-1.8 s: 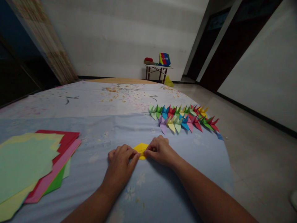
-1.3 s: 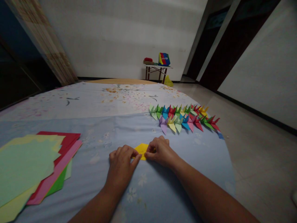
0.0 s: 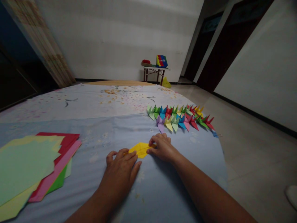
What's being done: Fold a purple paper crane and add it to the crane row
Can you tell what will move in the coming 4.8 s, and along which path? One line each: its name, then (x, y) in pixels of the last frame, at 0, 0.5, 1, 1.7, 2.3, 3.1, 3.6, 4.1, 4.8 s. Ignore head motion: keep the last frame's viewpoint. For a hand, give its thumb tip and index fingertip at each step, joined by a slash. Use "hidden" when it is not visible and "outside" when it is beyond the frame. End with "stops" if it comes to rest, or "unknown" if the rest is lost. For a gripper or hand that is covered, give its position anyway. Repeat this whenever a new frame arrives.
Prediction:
yellow folded origami paper: (141, 150) (141, 150) (142, 151) (136, 155) (138, 152) (135, 154) (137, 154) (137, 156) (137, 157)
left hand: (138, 163)/(141, 158) (140, 162)/(142, 160) (137, 160)/(138, 154) (132, 157)/(133, 146) (129, 162)/(130, 149) (130, 161)/(133, 154) (131, 160)/(136, 157) (135, 168)/(138, 167) (135, 164)/(135, 167)
right hand: (148, 151)/(150, 146) (149, 151)/(150, 146) (148, 144)/(145, 140) (142, 154)/(136, 151) (144, 150)/(141, 149) (137, 163)/(139, 159) (141, 162)/(140, 155) (141, 164)/(140, 161) (141, 160)/(142, 160)

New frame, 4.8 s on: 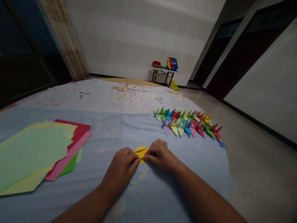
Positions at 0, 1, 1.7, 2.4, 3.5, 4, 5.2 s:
left hand: (139, 160)/(139, 163) (137, 164)/(141, 162) (136, 168)/(139, 164) (139, 171)/(141, 160) (138, 172)/(140, 161) (145, 171)/(143, 156) (140, 162)/(142, 152)
right hand: (145, 158)/(145, 158) (144, 157)/(146, 157) (144, 156)/(146, 157) (144, 156)/(146, 158) (150, 154)/(153, 145) (147, 153)/(143, 145) (149, 149)/(148, 142)

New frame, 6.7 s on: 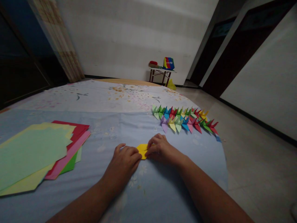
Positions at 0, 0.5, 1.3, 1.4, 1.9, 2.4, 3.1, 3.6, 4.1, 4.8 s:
left hand: (139, 160)/(143, 160) (140, 159)/(141, 160) (140, 156)/(139, 159) (139, 156)/(138, 159) (137, 158)/(143, 155) (137, 165)/(144, 159) (138, 164)/(145, 160) (136, 166)/(143, 163) (133, 165)/(140, 163) (138, 157)/(137, 149)
right hand: (147, 158)/(145, 156) (147, 158)/(147, 157) (146, 154)/(147, 155) (146, 154)/(148, 155) (146, 154)/(147, 152) (143, 153)/(145, 151) (149, 149)/(151, 144) (152, 151)/(151, 146) (150, 154)/(149, 146) (148, 154)/(141, 146)

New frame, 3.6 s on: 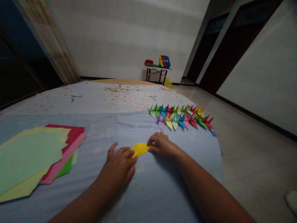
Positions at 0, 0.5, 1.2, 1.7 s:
left hand: (133, 165)/(140, 162) (130, 164)/(137, 162) (135, 156)/(134, 149) (134, 157)/(142, 148)
right hand: (149, 150)/(148, 145) (147, 153)/(146, 144) (145, 152)/(138, 145) (148, 152)/(141, 149)

